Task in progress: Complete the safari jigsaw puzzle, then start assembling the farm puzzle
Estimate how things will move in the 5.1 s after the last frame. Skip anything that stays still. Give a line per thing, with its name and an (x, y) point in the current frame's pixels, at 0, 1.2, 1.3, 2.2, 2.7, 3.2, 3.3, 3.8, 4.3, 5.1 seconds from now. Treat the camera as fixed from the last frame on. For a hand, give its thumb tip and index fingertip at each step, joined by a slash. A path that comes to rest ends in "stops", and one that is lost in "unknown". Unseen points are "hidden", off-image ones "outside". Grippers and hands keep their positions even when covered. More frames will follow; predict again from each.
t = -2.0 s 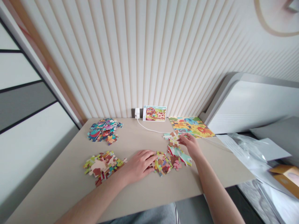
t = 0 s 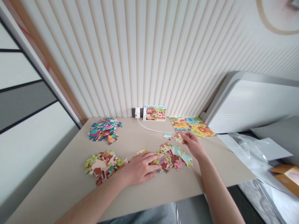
white fence corner puzzle piece: (179, 138) (188, 184) (188, 184) (190, 185) stops
sky and grass puzzle piece: (186, 159) (186, 159) (186, 159) (186, 159) (184, 155) (192, 153) stops
sky and red roof corner puzzle piece: (175, 151) (175, 151) (175, 151) (175, 151) (175, 151) (175, 151) (175, 151) (175, 151) (175, 150) (151, 141)
left hand: (154, 175)/(162, 168) (154, 174)/(163, 168) (154, 174)/(162, 168) (153, 174)/(162, 168) (153, 173)/(162, 166) (154, 169)/(161, 160) (153, 164)/(158, 159) (146, 153)/(147, 153) (147, 154)/(149, 155) (139, 145)/(140, 144)
right hand: (183, 135)/(182, 134) (191, 182)/(184, 170) (191, 183)/(184, 170) (195, 183)/(188, 174) (185, 161)/(185, 153) (195, 154)/(195, 147) (195, 154)/(195, 146) (197, 153)/(198, 148) (174, 154)/(175, 146) (151, 135)/(149, 134)

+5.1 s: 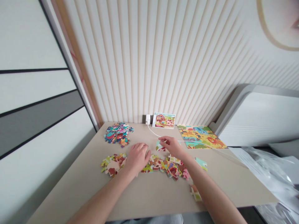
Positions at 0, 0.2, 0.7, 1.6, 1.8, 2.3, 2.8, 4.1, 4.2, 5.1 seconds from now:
sky and red roof corner puzzle piece: (161, 147) (153, 144) (149, 143) stops
pink pig corner puzzle piece: (185, 174) (185, 174) (185, 174) (185, 174) (185, 172) (190, 171) (153, 192) (150, 187) stops
left hand: (149, 150)/(149, 149) (146, 148)/(148, 146) (149, 151)/(151, 149) (143, 171)/(147, 162) (137, 172)/(143, 164) (135, 171)/(144, 163) (141, 179)/(146, 171) (150, 150)/(153, 143) (150, 150)/(153, 143) (157, 179)/(160, 161)
right hand: (160, 142)/(158, 140) (157, 142)/(155, 141) (181, 141)/(178, 141) (199, 184)/(195, 175) (189, 180)/(187, 170) (193, 174)/(191, 164) (160, 195)/(154, 190) (175, 148)/(171, 144) (176, 146)/(173, 144) (184, 168)/(181, 155)

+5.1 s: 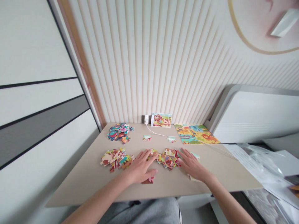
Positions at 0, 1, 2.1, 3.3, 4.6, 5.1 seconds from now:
bunch of farm puzzle pieces: (165, 159) (157, 154) stops
left hand: (154, 170)/(157, 155) (148, 160)/(156, 152) (151, 162)/(157, 154) (143, 168)/(148, 159) (125, 170)/(130, 162) (126, 170)/(131, 162)
right hand: (179, 161)/(177, 150) (161, 160)/(162, 148) (185, 146)/(183, 146) (197, 145)/(195, 145) stops

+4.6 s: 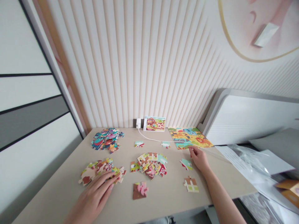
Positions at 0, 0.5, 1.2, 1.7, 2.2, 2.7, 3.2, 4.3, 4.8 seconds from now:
left hand: (111, 187)/(118, 176) (113, 187)/(119, 176) (113, 187)/(120, 176) (113, 187)/(120, 176) (113, 188)/(120, 176) (132, 155)/(141, 150) (134, 153)/(143, 146) (150, 168)/(153, 156) (147, 178)/(146, 159)
right hand: (190, 149)/(188, 149) (190, 150)/(188, 149) (190, 150)/(188, 150) (190, 150)/(188, 149) (189, 150)/(188, 150) (168, 151)/(165, 148) (168, 150)/(166, 148) (158, 170)/(152, 157) (160, 179)/(154, 157)

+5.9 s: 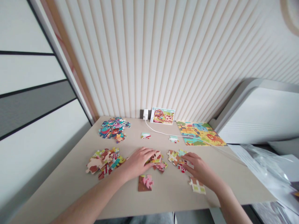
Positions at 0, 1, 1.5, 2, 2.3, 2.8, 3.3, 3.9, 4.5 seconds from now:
red barn window puzzle piece: (183, 167) (187, 174) (175, 160) (177, 158) (157, 148) (149, 142) (146, 140) stops
bunch of farm puzzle pieces: (157, 160) (155, 166) stops
left hand: (155, 163)/(159, 152) (156, 166)/(159, 154) (145, 167)/(146, 157) (153, 168)/(154, 156) (154, 159)/(154, 143) (149, 150)/(148, 138) (144, 147)/(145, 135) (135, 145)/(144, 138) (136, 147)/(147, 139)
right hand: (183, 164)/(179, 158) (192, 178)/(182, 165) (171, 164)/(169, 152) (177, 154)/(177, 157) (162, 147)/(163, 145) (152, 146)/(156, 147) (150, 142)/(152, 142) (149, 143)/(147, 141) (150, 142)/(148, 143)

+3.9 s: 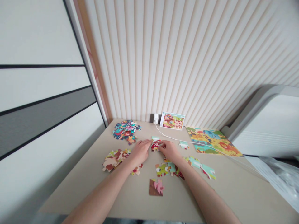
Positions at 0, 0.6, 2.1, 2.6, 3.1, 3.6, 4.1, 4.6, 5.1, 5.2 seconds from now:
spotted cow puzzle piece: hidden hidden hidden hidden hidden (168, 156) (174, 154) stops
left hand: (145, 149)/(154, 142) (146, 150)/(157, 143) (148, 148)/(156, 143) (146, 148)/(155, 142) (146, 149)/(155, 144) (152, 151)/(157, 147) (162, 178)/(162, 166) (158, 174)/(159, 164) stops
right hand: (160, 148)/(157, 145) (160, 146)/(158, 147) (157, 149)/(158, 147) (157, 150)/(158, 147) (158, 149)/(157, 147) (173, 158)/(170, 148) (176, 157)/(174, 151) (179, 154)/(177, 148) (180, 181)/(176, 162) (180, 181)/(176, 163)

